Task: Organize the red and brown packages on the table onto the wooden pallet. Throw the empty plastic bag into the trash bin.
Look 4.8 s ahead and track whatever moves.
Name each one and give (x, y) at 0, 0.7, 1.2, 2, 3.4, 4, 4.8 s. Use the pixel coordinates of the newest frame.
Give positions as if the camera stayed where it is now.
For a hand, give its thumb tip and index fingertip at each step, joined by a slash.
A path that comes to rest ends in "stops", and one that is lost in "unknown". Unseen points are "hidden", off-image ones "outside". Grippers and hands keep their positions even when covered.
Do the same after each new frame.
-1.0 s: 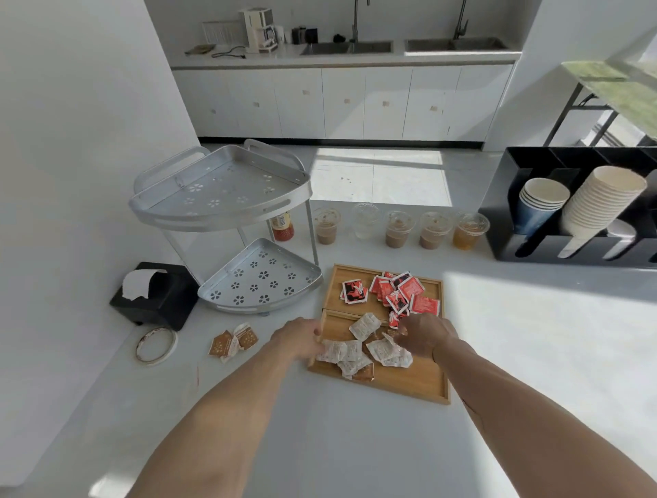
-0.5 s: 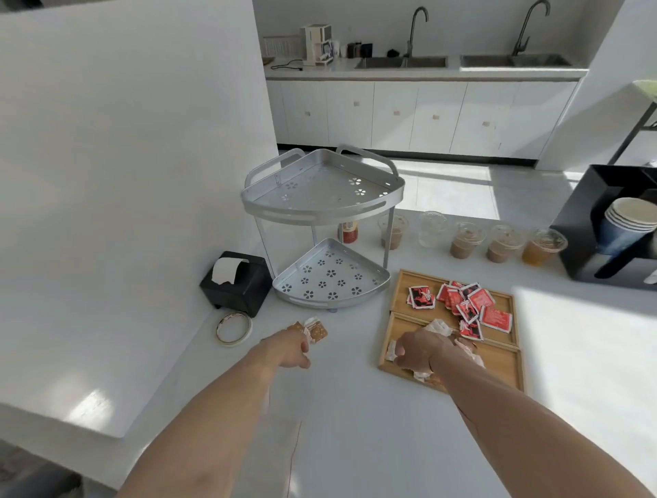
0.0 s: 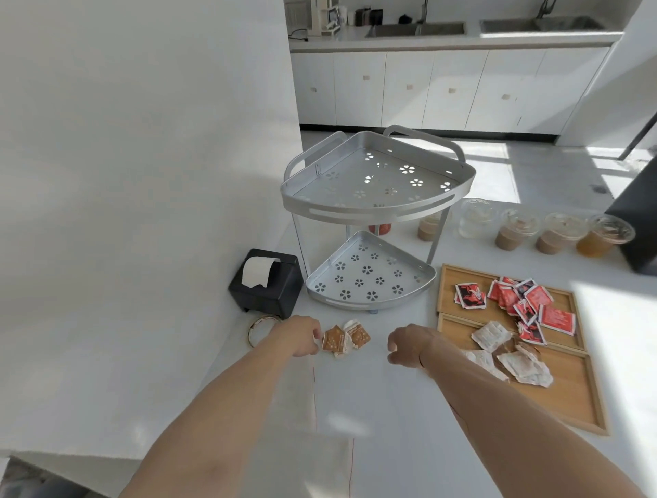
brown snack packets: (335, 340) (336, 339) (333, 344) (381, 365) (467, 335) (464, 340) (464, 340)
brown snack packets: (356, 335) (349, 339) (382, 365) (473, 425) (566, 387) (564, 385) (562, 383)
left hand: (315, 348)/(318, 337) (337, 344)/(338, 329) (327, 346)/(347, 325) (376, 366)/(383, 354) (473, 333)/(468, 324) (446, 393)/(436, 378) (231, 468)/(239, 445)
right hand: (393, 352)/(392, 346) (362, 335)/(364, 327) (391, 370)/(387, 356) (486, 416)/(477, 407) (571, 375)/(563, 368) (571, 398)/(564, 391) (358, 445)/(353, 426)

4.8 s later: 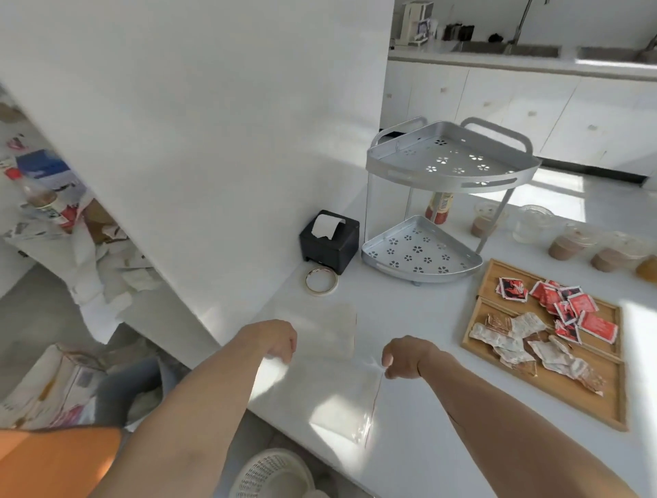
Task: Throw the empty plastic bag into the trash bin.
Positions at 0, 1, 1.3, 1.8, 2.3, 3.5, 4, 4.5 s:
clear plastic zip bag: (321, 331) (321, 331) (325, 328) (337, 332) (341, 342) outside outside outside
clear plastic zip bag: (328, 398) (328, 398) (333, 413) (392, 395) (401, 373) (237, 478) outside outside
left hand: (284, 360)/(291, 350) (305, 311)/(308, 293) (302, 308)/(307, 299) (315, 317)/(318, 313) (327, 319)/(316, 329) outside outside outside
right hand: (388, 372)/(385, 361) (351, 375)/(362, 352) (360, 373)/(361, 364) (410, 351)/(401, 351) (421, 322)/(416, 319) (230, 493)/(241, 486) (277, 494)/(283, 494) (288, 486)/(288, 486)

